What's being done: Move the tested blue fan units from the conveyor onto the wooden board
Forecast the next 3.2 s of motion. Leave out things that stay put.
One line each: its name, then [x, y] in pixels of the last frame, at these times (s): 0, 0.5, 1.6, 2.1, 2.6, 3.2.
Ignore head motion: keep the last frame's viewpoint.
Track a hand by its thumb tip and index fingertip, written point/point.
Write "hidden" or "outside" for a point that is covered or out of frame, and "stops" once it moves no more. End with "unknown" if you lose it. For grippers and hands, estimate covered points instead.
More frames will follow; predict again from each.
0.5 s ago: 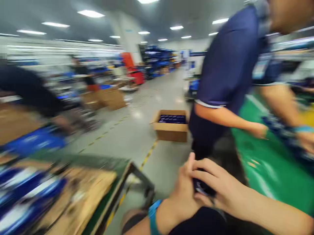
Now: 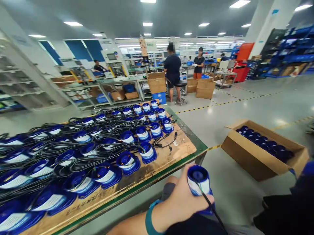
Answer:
blue fan unit with black cord: [200, 186] [166, 150] [161, 149] hidden hidden [163, 148]
left hand: [215, 201]/[202, 170] [173, 154]/[164, 142] [166, 151]/[159, 140] unknown

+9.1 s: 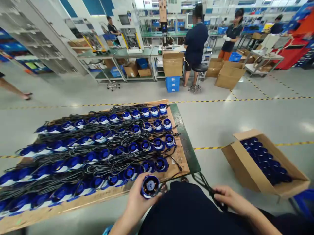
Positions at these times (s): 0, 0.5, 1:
blue fan unit with black cord: [150, 187] [179, 166] [176, 164]
left hand: [158, 190]/[150, 174] [179, 170]/[175, 159] [178, 169]/[173, 158]
right hand: [214, 196]/[215, 200] [148, 146]/[153, 146] [132, 153]/[129, 152]

